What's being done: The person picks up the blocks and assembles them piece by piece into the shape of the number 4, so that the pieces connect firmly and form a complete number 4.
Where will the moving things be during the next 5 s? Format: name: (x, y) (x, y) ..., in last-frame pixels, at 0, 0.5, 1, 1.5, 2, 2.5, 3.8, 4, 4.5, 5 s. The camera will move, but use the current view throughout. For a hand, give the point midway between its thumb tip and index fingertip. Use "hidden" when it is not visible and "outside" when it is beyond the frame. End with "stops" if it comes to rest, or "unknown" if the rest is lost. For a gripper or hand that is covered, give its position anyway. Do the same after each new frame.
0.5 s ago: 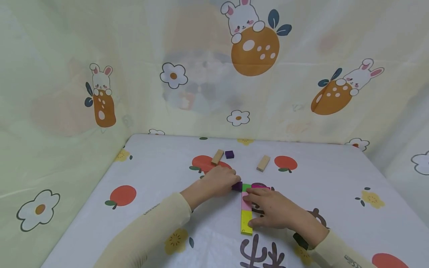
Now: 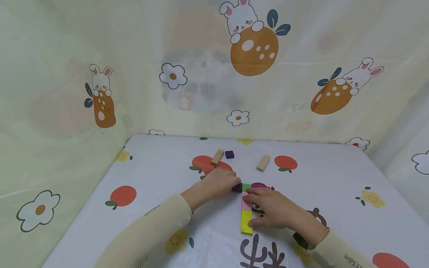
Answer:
left hand: (241, 184) (241, 186) (246, 192) (249, 200) stops

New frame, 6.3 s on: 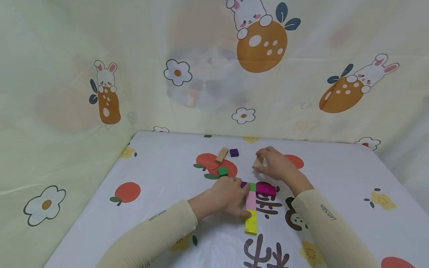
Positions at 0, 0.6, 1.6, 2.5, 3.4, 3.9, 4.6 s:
long plain wooden block: (258, 163) (253, 168) (252, 172) (251, 174) (251, 175) (251, 177) (250, 171)
right hand: (262, 162) (256, 167) (254, 173) (254, 175) (255, 176) (255, 177) (256, 181)

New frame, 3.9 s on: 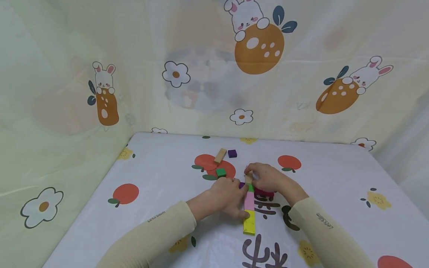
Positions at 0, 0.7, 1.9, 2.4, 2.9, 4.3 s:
left hand: (253, 199) (253, 198) (252, 199) (239, 189) (226, 176) (226, 177)
right hand: (253, 177) (254, 181) (252, 190) (248, 198) (247, 204) (248, 206)

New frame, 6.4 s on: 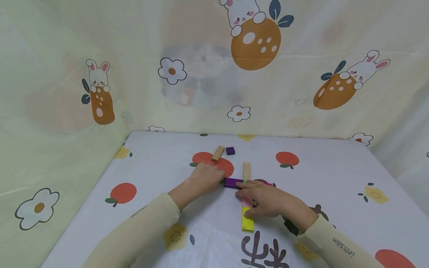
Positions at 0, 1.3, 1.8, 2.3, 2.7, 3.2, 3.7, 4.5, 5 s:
left hand: (224, 179) (233, 190) stops
right hand: (247, 203) (243, 195) (239, 174) (233, 162) (231, 157) (228, 156) (223, 160) stops

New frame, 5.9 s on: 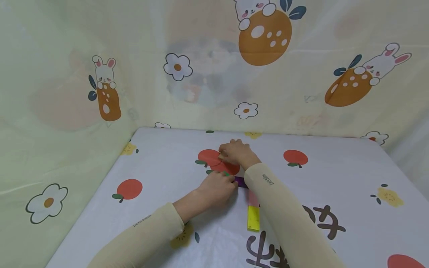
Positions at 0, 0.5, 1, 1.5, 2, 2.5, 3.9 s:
long plain wooden block: (222, 156) (222, 155) (225, 157) (228, 161) (230, 166) (230, 168) (233, 168)
right hand: (226, 155) (226, 152) (228, 154) (233, 159) (236, 166) (236, 169) (239, 160)

